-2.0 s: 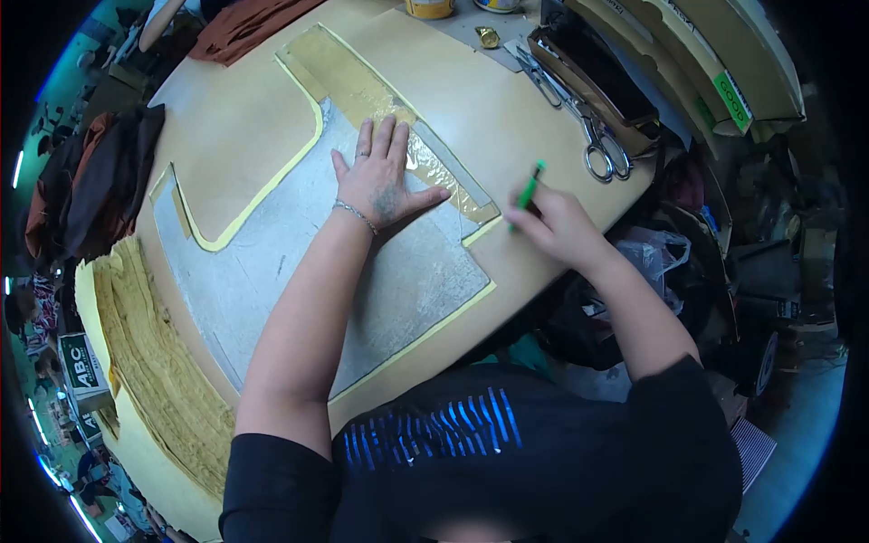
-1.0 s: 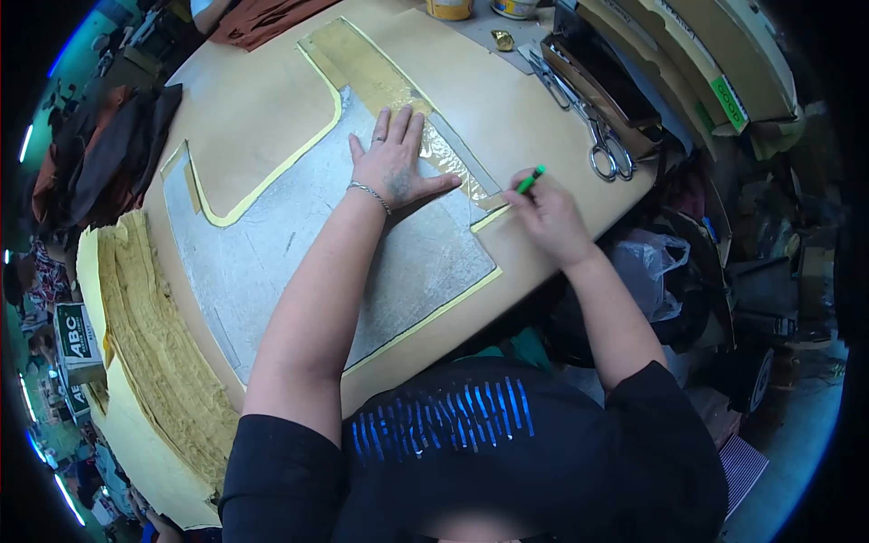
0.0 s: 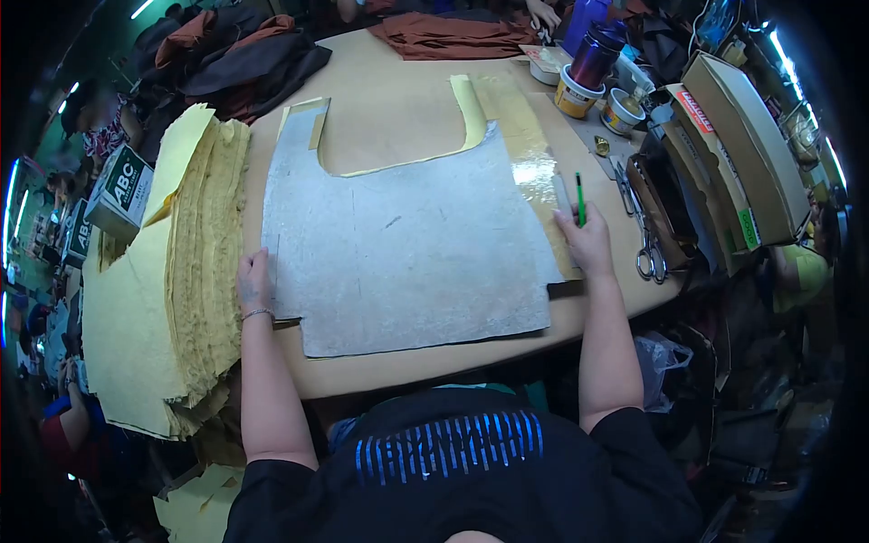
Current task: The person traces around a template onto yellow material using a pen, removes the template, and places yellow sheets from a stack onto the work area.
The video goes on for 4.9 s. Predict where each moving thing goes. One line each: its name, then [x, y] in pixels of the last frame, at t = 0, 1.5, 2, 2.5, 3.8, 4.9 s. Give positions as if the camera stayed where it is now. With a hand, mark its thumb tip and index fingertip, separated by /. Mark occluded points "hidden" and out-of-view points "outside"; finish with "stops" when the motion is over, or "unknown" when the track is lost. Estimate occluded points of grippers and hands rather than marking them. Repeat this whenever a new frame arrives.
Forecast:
green pen: [580, 201] hidden [598, 178] [595, 195] [593, 186] [557, 183]
gray U-shaped template with taped edge: [410, 244] hidden [448, 252] [427, 237] [433, 248] [433, 248]
yellow U-shaped sheet: [468, 122] hidden [428, 163] [268, 254] [186, 518] [186, 518]

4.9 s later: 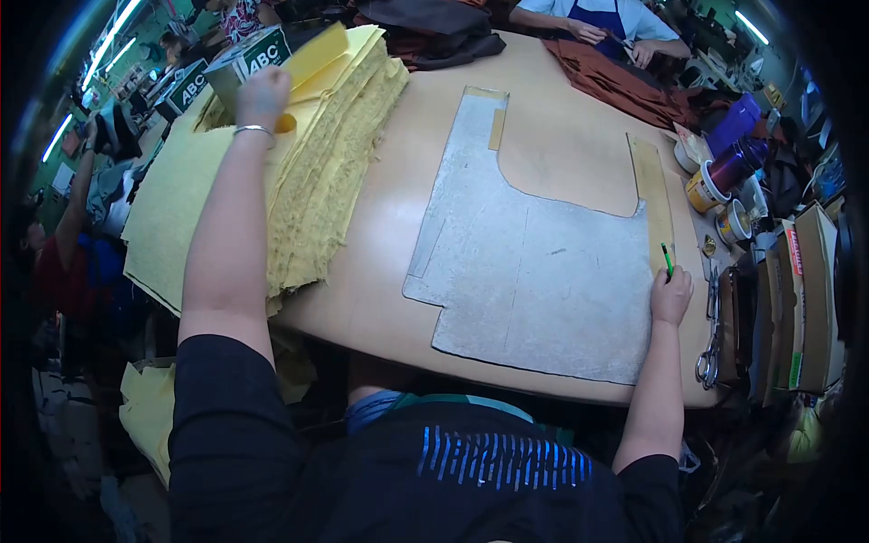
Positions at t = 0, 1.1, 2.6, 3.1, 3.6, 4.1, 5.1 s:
green pen: [668, 262] [671, 263] [646, 300] [528, 299] [673, 343] [615, 203] [667, 262]
yellow U-shaped sheet: [183, 190] [281, 196] [560, 263] [515, 255] [541, 310] [521, 287] [540, 285]
left hand: [287, 73]/[280, 76] [636, 115]/[656, 81] [433, 320]/[432, 193] [382, 242]/[381, 233] [379, 183]/[382, 156] [443, 141]/[430, 99] [438, 138]/[417, 117]
right hand: [666, 270]/[671, 272] [668, 275]/[676, 279] [634, 311]/[645, 310] [551, 310]/[556, 309] [663, 349]/[669, 341] [628, 217]/[626, 210] [666, 266]/[675, 260]

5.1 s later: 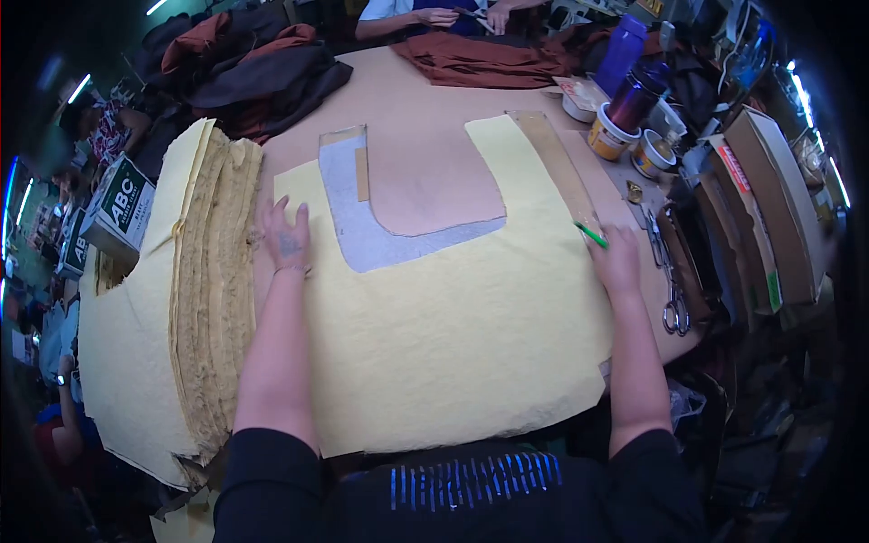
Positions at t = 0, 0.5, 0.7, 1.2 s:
green pen: [592, 236] [618, 299] [612, 309] [640, 249]
gray U-shaped template with taped edge: [407, 246] [407, 246] [407, 246] [359, 226]
yellow U-shaped sheet: [455, 339] [454, 346] [455, 339] [430, 337]
left hand: [304, 212]/[278, 198] [302, 260]/[286, 242] [306, 235]/[286, 215] [340, 284]/[310, 265]
right hand: [593, 241]/[601, 230] [611, 305]/[626, 297] [607, 314]/[623, 309] [612, 257]/[609, 260]

